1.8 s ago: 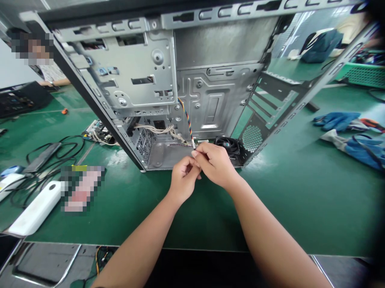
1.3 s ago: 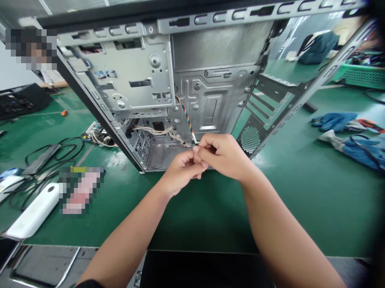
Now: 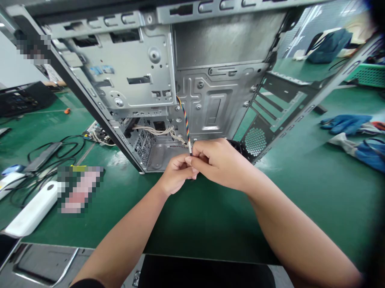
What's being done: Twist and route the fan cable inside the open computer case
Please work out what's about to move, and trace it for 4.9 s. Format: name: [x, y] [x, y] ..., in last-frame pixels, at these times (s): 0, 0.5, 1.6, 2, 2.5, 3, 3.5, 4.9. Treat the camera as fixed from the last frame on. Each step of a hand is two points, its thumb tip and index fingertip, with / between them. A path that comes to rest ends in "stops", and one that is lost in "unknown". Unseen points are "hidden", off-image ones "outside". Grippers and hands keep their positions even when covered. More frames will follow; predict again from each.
left hand: [200, 171]/[193, 170] [199, 169]/[192, 172] [202, 170]/[193, 173] [203, 172]/[192, 173] [204, 173]/[193, 175] [202, 173]/[197, 174] [200, 172]/[195, 175] [194, 161]/[194, 169]
right hand: [193, 159]/[201, 165] [196, 156]/[199, 163] [198, 157]/[198, 162] [200, 156]/[199, 160] [200, 158]/[199, 162] [197, 159]/[198, 162] [193, 156]/[196, 161] [196, 154]/[197, 157]

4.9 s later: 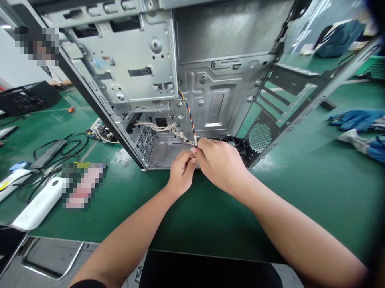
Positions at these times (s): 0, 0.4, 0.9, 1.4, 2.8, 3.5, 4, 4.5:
left hand: [196, 157]/[197, 166] [198, 159]/[196, 168] [199, 161]/[195, 165] [201, 163]/[194, 167] [203, 165]/[196, 167] stops

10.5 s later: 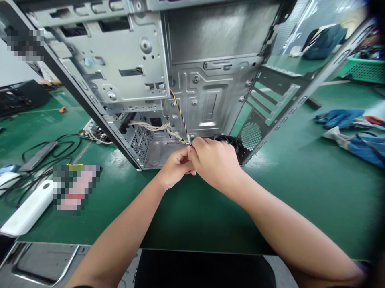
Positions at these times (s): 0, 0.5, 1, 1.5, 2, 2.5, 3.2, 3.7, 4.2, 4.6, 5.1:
left hand: [201, 162]/[196, 162] [200, 161]/[194, 164] [195, 164]/[189, 168] stops

